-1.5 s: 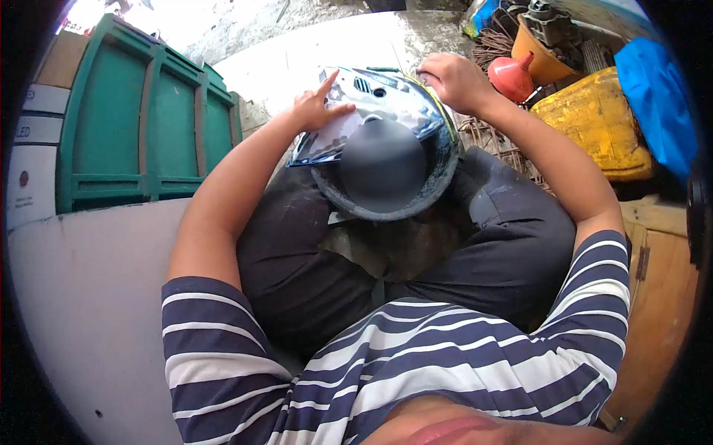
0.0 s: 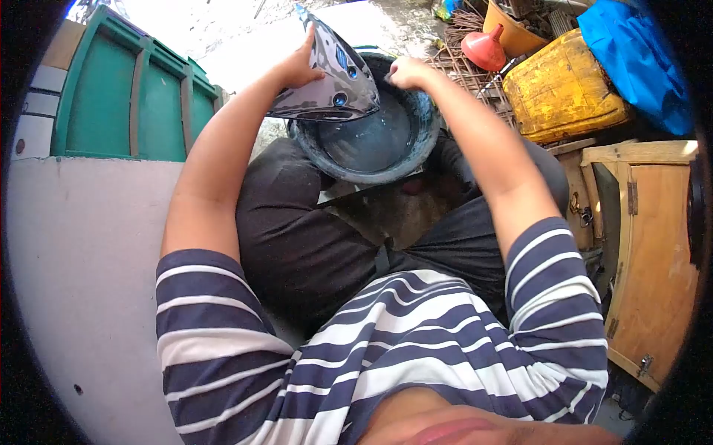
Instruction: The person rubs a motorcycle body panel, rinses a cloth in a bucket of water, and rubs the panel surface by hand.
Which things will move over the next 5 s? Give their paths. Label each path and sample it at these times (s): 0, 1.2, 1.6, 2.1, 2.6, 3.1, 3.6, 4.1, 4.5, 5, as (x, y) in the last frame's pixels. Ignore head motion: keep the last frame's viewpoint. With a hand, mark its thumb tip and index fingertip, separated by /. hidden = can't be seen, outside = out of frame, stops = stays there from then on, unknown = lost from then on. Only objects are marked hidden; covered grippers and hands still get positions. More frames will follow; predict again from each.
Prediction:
camouflage-patterned motorcycle body panel: (334, 82) (342, 88) (339, 89) (332, 80) (336, 80) (344, 87) (339, 89) (344, 94) stops
left hand: (320, 74)/(309, 22) (336, 90)/(346, 34) (335, 83)/(347, 39) (323, 84)/(320, 49) (328, 82)/(339, 40) (331, 93)/(349, 55) (323, 97)/(351, 45) (328, 97)/(351, 49) (333, 100)/(356, 51) (330, 106)/(351, 48)
right hand: (390, 80)/(392, 79) (375, 92)/(368, 95) (384, 129)/(389, 126) (390, 117)/(383, 120) (388, 123)/(389, 125) (384, 97)/(375, 104) (384, 80)/(377, 83) (373, 129)/(373, 133) (355, 90)/(345, 94) (385, 124)/(388, 124)

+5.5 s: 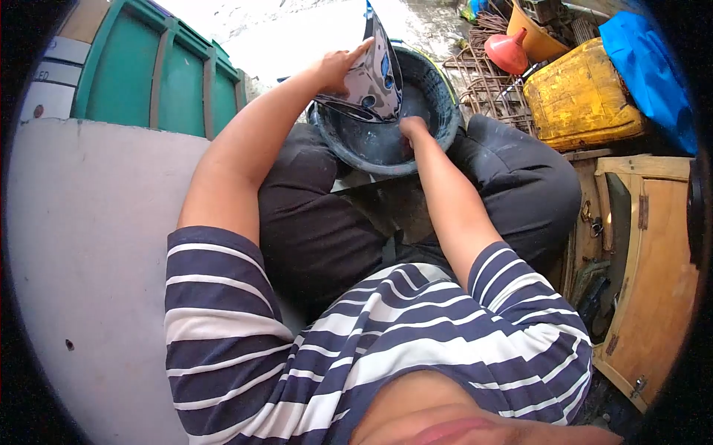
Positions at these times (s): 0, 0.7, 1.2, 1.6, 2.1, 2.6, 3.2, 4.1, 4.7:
left hand: (343, 97)/(371, 41) (347, 98)/(393, 61) stops
right hand: (403, 123)/(403, 130) (404, 111)/(399, 116) (415, 121)/(410, 120) (416, 112)/(409, 112) (413, 114)/(405, 113) (415, 114)/(407, 110) (418, 113)/(414, 113) stops

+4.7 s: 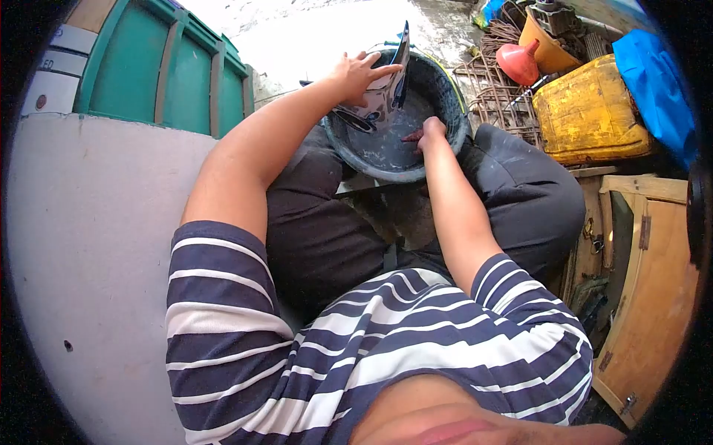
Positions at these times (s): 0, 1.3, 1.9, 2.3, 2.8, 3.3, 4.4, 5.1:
right hand: (428, 118)/(423, 117) (424, 116)/(412, 115) (420, 117)/(411, 115) (425, 121)/(418, 120) (429, 116)/(423, 117) (428, 117)/(421, 114) (425, 120)/(416, 120) (420, 111)/(410, 107)

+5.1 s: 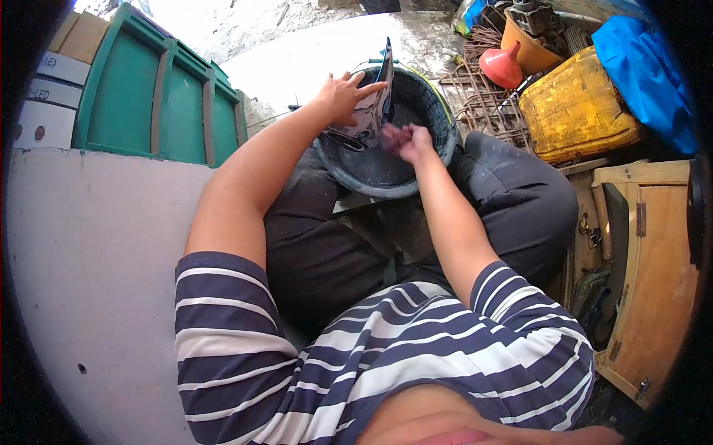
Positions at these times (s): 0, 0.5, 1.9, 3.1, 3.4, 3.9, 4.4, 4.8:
right hand: (408, 126)/(398, 123) (411, 127)/(401, 127) (412, 129)/(404, 128) (406, 138)/(398, 140) (415, 135)/(408, 132) (417, 133)/(409, 132) (419, 135)/(411, 133) (418, 124)/(406, 120)

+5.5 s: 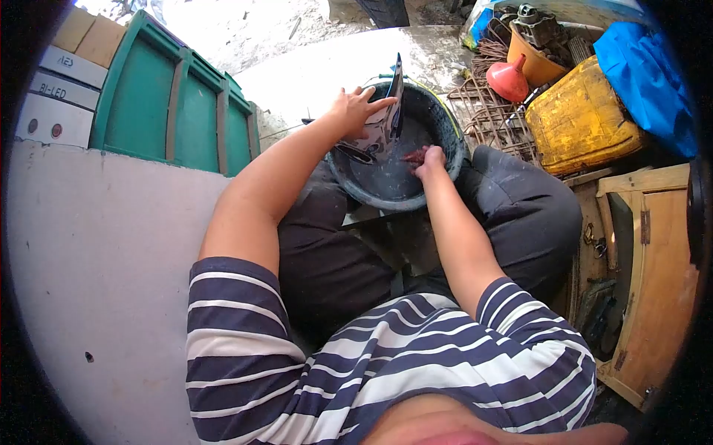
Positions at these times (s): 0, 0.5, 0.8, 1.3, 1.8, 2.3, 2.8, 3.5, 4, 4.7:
left hand: (363, 135)/(397, 98) (363, 136)/(398, 98) (364, 136)/(399, 98) (362, 136)/(398, 99) (364, 137)/(396, 98) (365, 138)/(396, 97) (363, 132)/(390, 89) (364, 127)/(372, 82) (369, 130)/(359, 90) (364, 132)/(355, 88)
right hand: (430, 146)/(421, 143) (431, 147)/(424, 145) (424, 138)/(413, 136) (429, 130)/(421, 130) (432, 131)/(423, 127) (420, 139)/(413, 140) (413, 154)/(407, 154) (413, 142)/(419, 143) (435, 110)/(445, 108) (463, 86)/(481, 87)

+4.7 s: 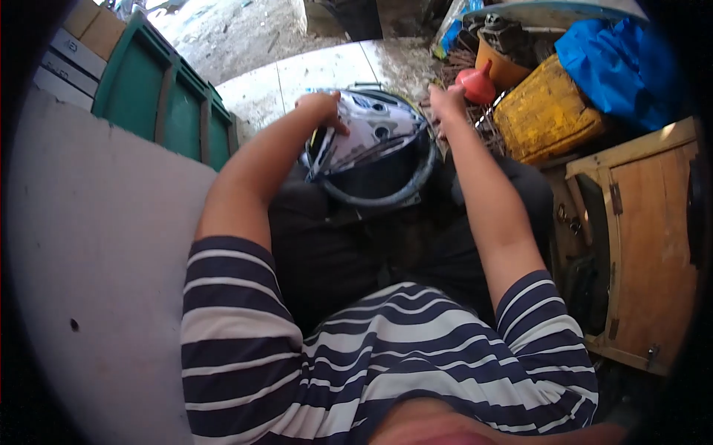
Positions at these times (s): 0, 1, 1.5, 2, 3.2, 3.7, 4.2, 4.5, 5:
left hand: (343, 135)/(334, 95) (353, 132)/(347, 98) (363, 138)/(365, 98) (367, 140)/(370, 99) (360, 149)/(370, 98) stops
right hand: (433, 90)/(450, 90) (408, 87)/(416, 94) (400, 108)/(401, 109) (395, 117)/(394, 115) (390, 110)/(390, 110) (388, 115)/(387, 114) stops

